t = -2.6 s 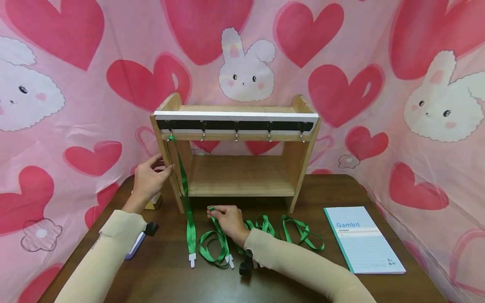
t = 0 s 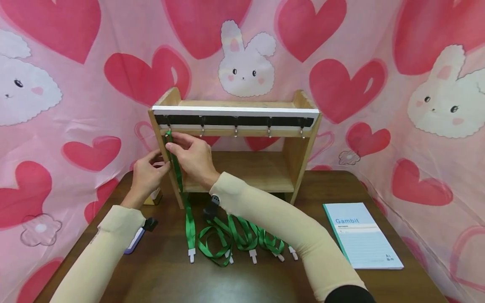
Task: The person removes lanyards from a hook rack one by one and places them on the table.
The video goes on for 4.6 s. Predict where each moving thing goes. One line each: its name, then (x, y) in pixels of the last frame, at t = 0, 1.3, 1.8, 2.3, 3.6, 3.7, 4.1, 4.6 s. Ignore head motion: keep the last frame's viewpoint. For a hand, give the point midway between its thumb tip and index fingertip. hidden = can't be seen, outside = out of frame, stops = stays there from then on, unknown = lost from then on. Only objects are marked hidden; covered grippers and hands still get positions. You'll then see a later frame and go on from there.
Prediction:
green lanyard with white clip: (186, 200) (183, 200) (181, 204) (182, 224) (181, 241) stops
right hand: (165, 139) (159, 140) (154, 155) (155, 198) (171, 221) (172, 221) (173, 221) (174, 217)

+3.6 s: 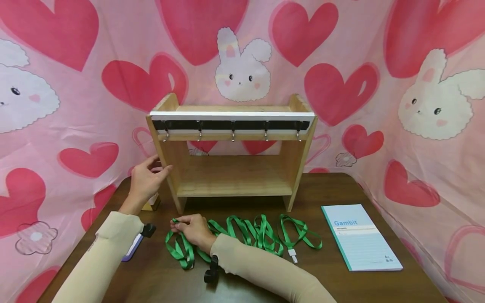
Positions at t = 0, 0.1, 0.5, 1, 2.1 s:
right hand: (170, 226) (171, 226) (172, 226) (173, 222) (226, 211)

